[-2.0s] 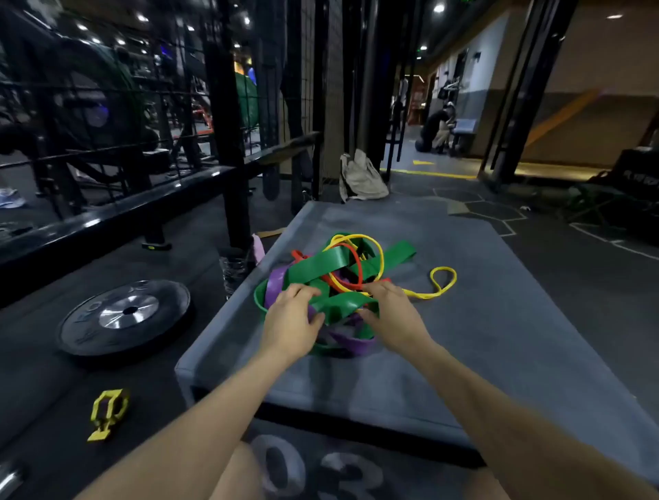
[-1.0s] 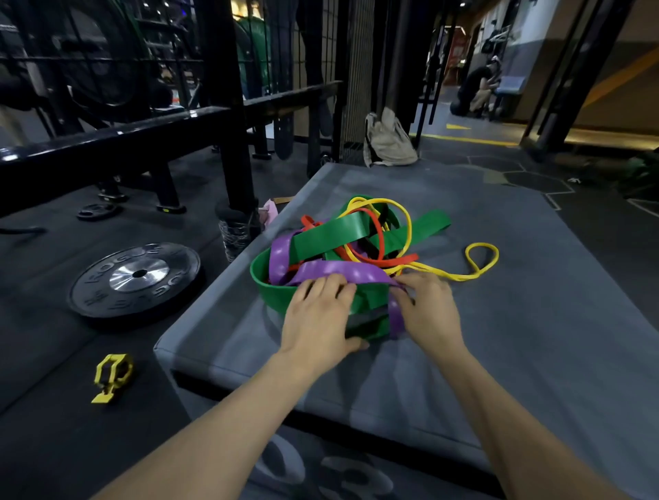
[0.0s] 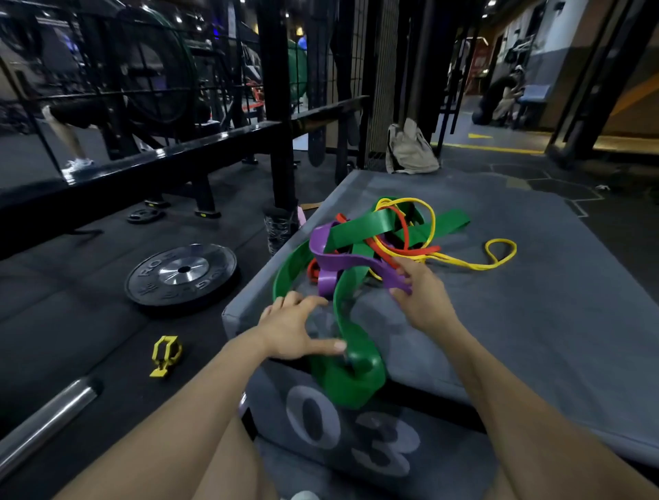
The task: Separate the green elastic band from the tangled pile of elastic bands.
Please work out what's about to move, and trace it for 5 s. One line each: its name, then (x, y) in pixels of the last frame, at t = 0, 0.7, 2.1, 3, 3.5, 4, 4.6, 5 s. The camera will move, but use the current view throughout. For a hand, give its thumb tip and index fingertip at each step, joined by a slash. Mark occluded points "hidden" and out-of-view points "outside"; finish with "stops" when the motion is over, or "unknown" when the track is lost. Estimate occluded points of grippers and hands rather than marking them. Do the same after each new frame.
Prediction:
green elastic band: (348, 289) (351, 293) (359, 263) (391, 246) (430, 246) (472, 241) (575, 241) (480, 273)
purple elastic band: (345, 263) (327, 286) (333, 302) (355, 278) stops
left hand: (345, 345)/(328, 303) (327, 271)/(318, 270) (326, 277)/(310, 249) (381, 260)/(370, 249) (389, 291)/(360, 301) (401, 278)/(396, 259) (503, 247)/(519, 231) (436, 265)/(446, 258)
right hand: (394, 291)/(390, 258) (353, 273)/(364, 264) (394, 237)/(395, 240) (383, 258)/(390, 264) (444, 232)/(448, 251) (485, 230)/(492, 245) (578, 241)/(595, 243) (552, 268)/(563, 255)

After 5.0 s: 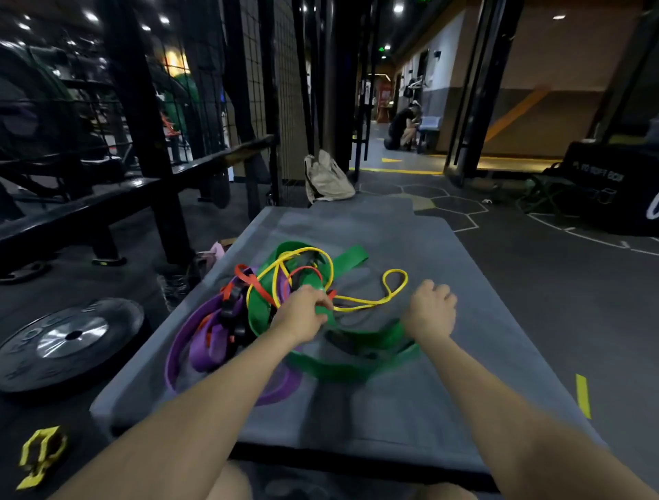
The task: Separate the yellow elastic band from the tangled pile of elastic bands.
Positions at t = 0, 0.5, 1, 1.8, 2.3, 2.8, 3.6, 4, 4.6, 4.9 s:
green elastic band: (345, 332) (320, 292) (320, 292) (320, 292) (320, 292) (333, 313) (332, 257) (347, 263) (346, 284) (332, 303)
yellow elastic band: (324, 280) (294, 274) (282, 273) (299, 265) (332, 308) (314, 300) (314, 300) (331, 302) (321, 303) (336, 321)
red elastic band: (263, 287) (263, 287) (298, 285) (322, 288) (319, 290) (288, 291) (276, 299) (308, 294) (293, 291) (314, 283)
left hand: (324, 315)/(333, 306) (281, 271)/(272, 255) (257, 270)/(254, 269) (285, 262)/(285, 270) (312, 317)/(303, 291) (286, 270)/(285, 282) (263, 253)/(263, 262) (326, 300)/(306, 285) (292, 293)/(280, 290) (333, 291)/(298, 269)
right hand: (420, 305)/(428, 290) (317, 272)/(334, 257) (313, 265)/(312, 264) (359, 269)/(361, 263) (340, 289)/(342, 284) (336, 348)/(344, 312) (353, 280)/(361, 252) (364, 287)/(373, 262) (343, 324)/(355, 310) (339, 344)/(343, 334)

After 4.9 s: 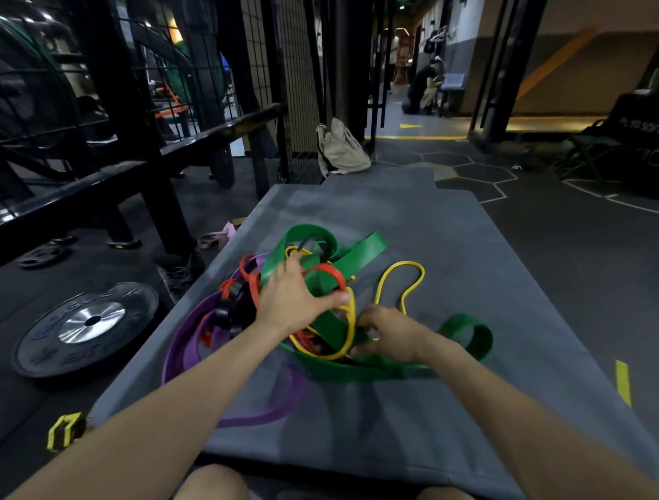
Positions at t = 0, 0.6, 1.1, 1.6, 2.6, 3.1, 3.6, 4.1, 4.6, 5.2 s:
green elastic band: (340, 325) (332, 314) (349, 347) stops
yellow elastic band: (350, 320) (348, 323) (351, 337) (345, 338) (310, 294) (313, 312) (303, 301) (341, 322) (366, 325) (345, 329)
red elastic band: (324, 278) (301, 289) (311, 316) (303, 319) (268, 315) (263, 322) (276, 323) (276, 323) (276, 323) (288, 293)
left hand: (345, 289)/(305, 262) (291, 296)/(290, 297) (299, 323)/(316, 305) (294, 334)/(301, 317) (309, 239)/(303, 256) (296, 258)/(271, 283) (275, 219)/(291, 228) (305, 265)/(306, 279) (335, 306)/(352, 300) (284, 330)/(304, 337)
right hand: (353, 349)/(358, 335) (349, 311)/(338, 296) (333, 335)/(332, 321) (331, 339)/(326, 337) (317, 241)/(316, 243) (312, 285)/(314, 277) (290, 274)/(296, 263) (365, 283)/(364, 287) (367, 310)/(370, 312) (359, 315)/(374, 325)

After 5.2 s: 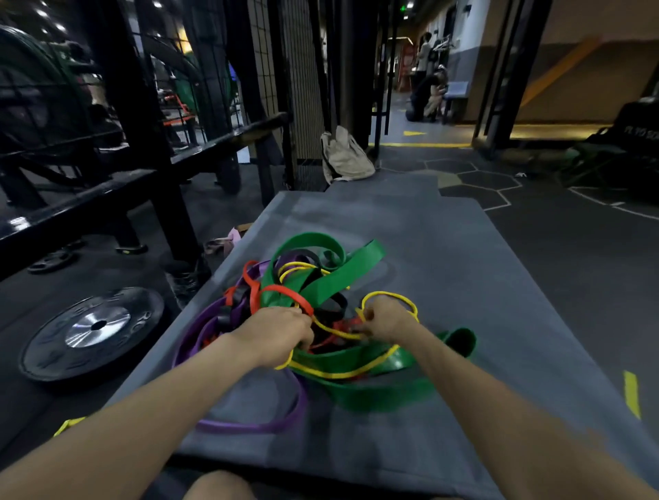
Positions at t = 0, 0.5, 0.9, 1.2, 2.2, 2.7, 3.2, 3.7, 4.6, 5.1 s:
yellow elastic band: (350, 335) (347, 303) (347, 293) (352, 309) (337, 283) (354, 297) (367, 315) (342, 321) (323, 292) (330, 242)
red elastic band: (293, 299) (323, 278) (337, 252) (347, 283) (278, 349) stops
left hand: (290, 336)/(309, 343) (288, 312)/(312, 314) (351, 315)/(341, 279) (339, 288)/(322, 284) (327, 178)/(337, 178) (349, 241)/(346, 248) (350, 345)/(347, 322) (302, 335)/(304, 323) (282, 272)/(281, 264) (292, 190)/(301, 185)
right hand: (364, 322)/(378, 332) (363, 213)/(360, 223) (362, 200)/(353, 208) (388, 218)/(383, 232) (324, 312)/(331, 274) (407, 262)/(424, 277) (402, 292)/(403, 291) (321, 378)/(330, 339) (363, 260)/(357, 253) (322, 275)/(325, 273)

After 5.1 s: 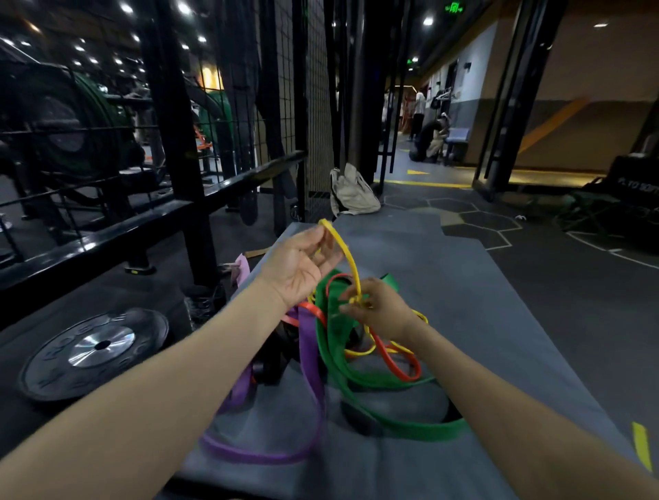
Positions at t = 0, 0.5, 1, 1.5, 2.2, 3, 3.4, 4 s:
yellow elastic band: (353, 278) (351, 223) (324, 230) (355, 230) (322, 258) (265, 214) (325, 257) (343, 266)
left hand: (323, 231)/(332, 227) (338, 134)/(344, 119) (272, 62)/(280, 54) (341, 253)/(335, 243) (282, 208)/(354, 245) (234, 147)/(236, 158) (318, 260)/(302, 249) (348, 256)/(352, 260)
right hand: (342, 309)/(345, 306) (352, 231)/(356, 232) (339, 289)/(347, 285) (375, 190)/(377, 192) (371, 219)/(372, 217) (313, 314)/(320, 308) (409, 206)/(401, 216) (370, 217)/(357, 211)

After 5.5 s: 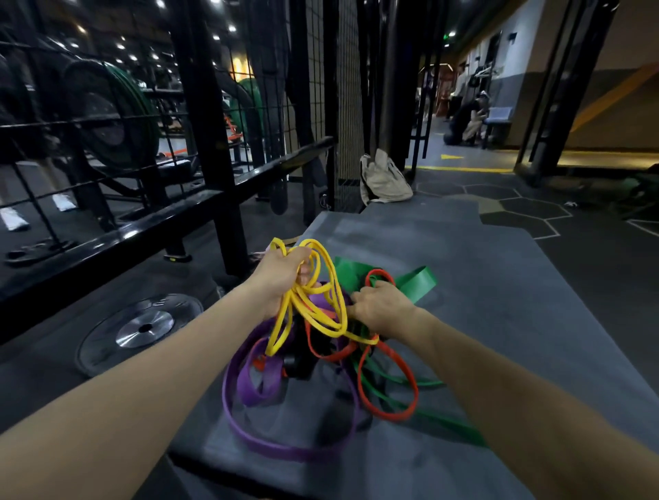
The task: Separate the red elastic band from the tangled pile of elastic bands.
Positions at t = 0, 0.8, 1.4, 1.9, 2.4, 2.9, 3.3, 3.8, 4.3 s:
green elastic band: (389, 356) (399, 317) (405, 347) (391, 317) (408, 318) (405, 324) (400, 320) (424, 322) (422, 368)
yellow elastic band: (307, 294) (290, 269) (322, 307) (317, 293) (281, 297) (285, 311) (273, 316) (254, 283) (295, 209)
red elastic band: (369, 356) (388, 263) (390, 311) (379, 282) (392, 371) (392, 371) (392, 371) (392, 371) (369, 389)
left hand: (310, 251)/(305, 266) (275, 235)/(266, 246) (321, 273)/(311, 272) (303, 257)/(297, 269) (280, 254)/(270, 267) (279, 270)/(268, 284) (265, 276)/(262, 287) (244, 229)/(240, 250) (280, 124)/(277, 144)
right hand: (360, 308)/(344, 304) (444, 251)/(447, 247) (383, 300)/(377, 297) (401, 246)/(399, 254) (452, 300)/(445, 285) (321, 382)/(332, 340) (330, 371)/(333, 358) (443, 310)/(455, 321) (299, 317)/(303, 292)

